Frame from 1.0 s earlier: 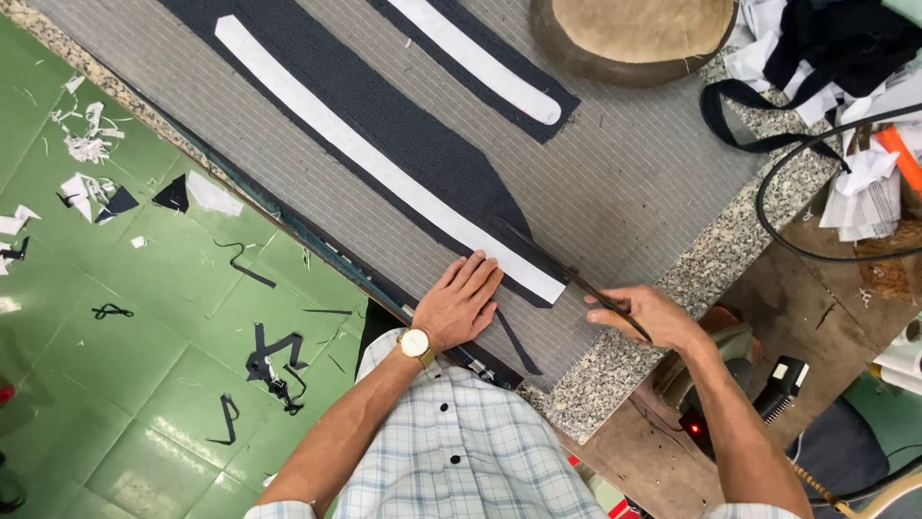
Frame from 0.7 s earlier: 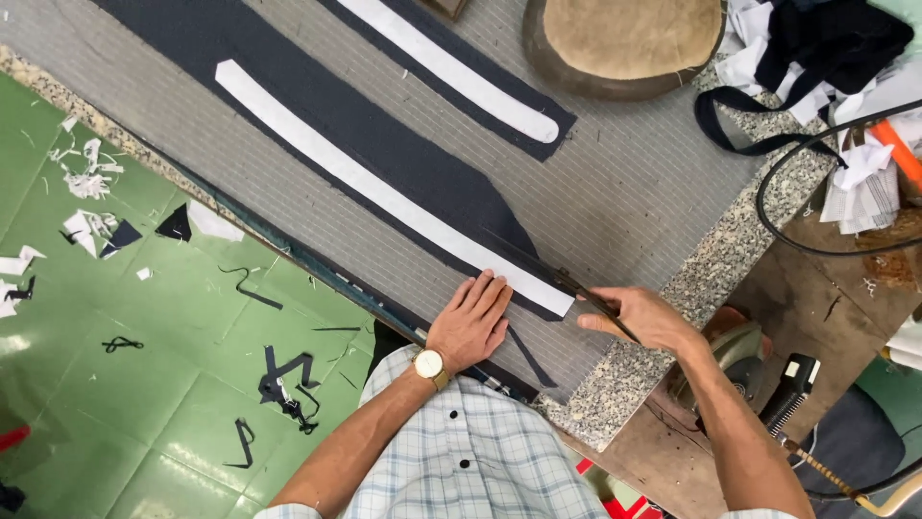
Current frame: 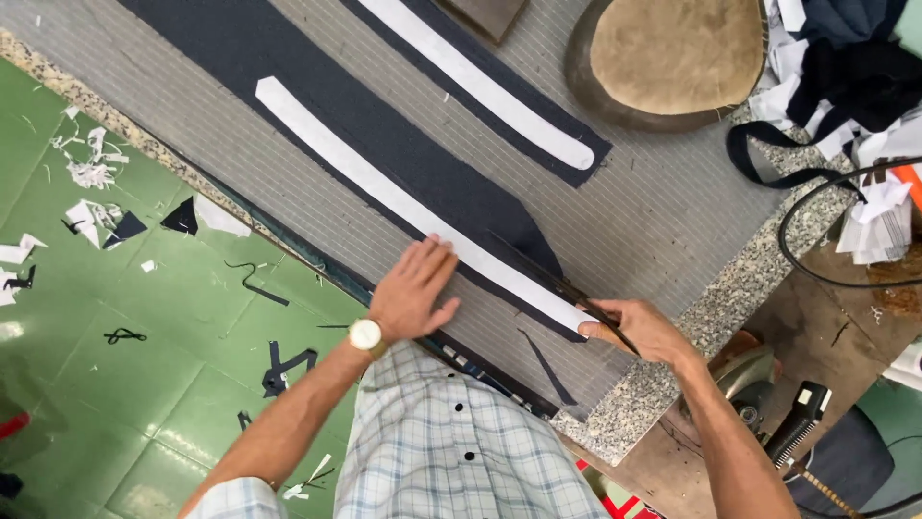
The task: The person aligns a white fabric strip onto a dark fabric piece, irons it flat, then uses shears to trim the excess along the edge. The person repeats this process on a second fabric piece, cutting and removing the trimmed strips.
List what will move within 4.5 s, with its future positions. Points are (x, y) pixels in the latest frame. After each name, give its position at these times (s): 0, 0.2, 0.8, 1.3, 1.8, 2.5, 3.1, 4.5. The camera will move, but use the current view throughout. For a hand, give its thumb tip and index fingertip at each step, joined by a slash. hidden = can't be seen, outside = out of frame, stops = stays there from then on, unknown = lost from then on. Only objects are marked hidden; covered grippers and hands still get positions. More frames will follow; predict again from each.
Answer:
large dark tailor's shears: (569, 291) (567, 290) (539, 276) (524, 263) (499, 245) (456, 213) (430, 193) (342, 126)
left hand: (462, 301)/(460, 259) (440, 288)/(440, 243) (437, 286)/(438, 242) (432, 285)/(432, 242) (366, 233)/(359, 183) (356, 224)/(352, 179) (352, 222)/(349, 177) (346, 221)/(344, 176)
right hand: (580, 333)/(584, 312) (583, 335)/(586, 317) (550, 318)/(555, 297) (527, 303)/(537, 284) (501, 285)/(514, 265) (458, 252)/(470, 237) (428, 231)/(444, 220) (336, 161)/(368, 166)

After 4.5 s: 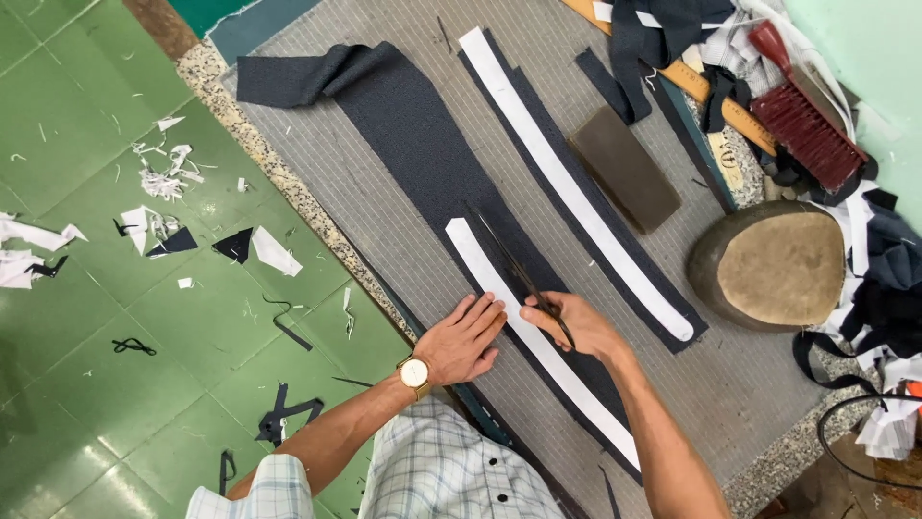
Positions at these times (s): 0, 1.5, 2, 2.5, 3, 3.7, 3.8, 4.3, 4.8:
large dark tailor's shears: (524, 280) (364, 281) (370, 261) (372, 258) (378, 255) (380, 256) (373, 280) (452, 427) (657, 481)
left hand: (497, 351)/(508, 314) (373, 185)/(395, 166) (373, 186)/(395, 165) (374, 186)/(396, 166) (374, 187)/(395, 167) (375, 185)/(396, 165) (377, 185)/(398, 166) (427, 181)/(447, 143) (447, 156)/(463, 134)
right hand: (522, 313)/(530, 311) (313, 310)/(328, 299) (329, 275)/(337, 275) (327, 268)/(336, 271) (343, 264)/(347, 267) (339, 273)/(349, 273) (330, 301)/(343, 294) (410, 440)/(423, 428) (618, 487)/(628, 491)

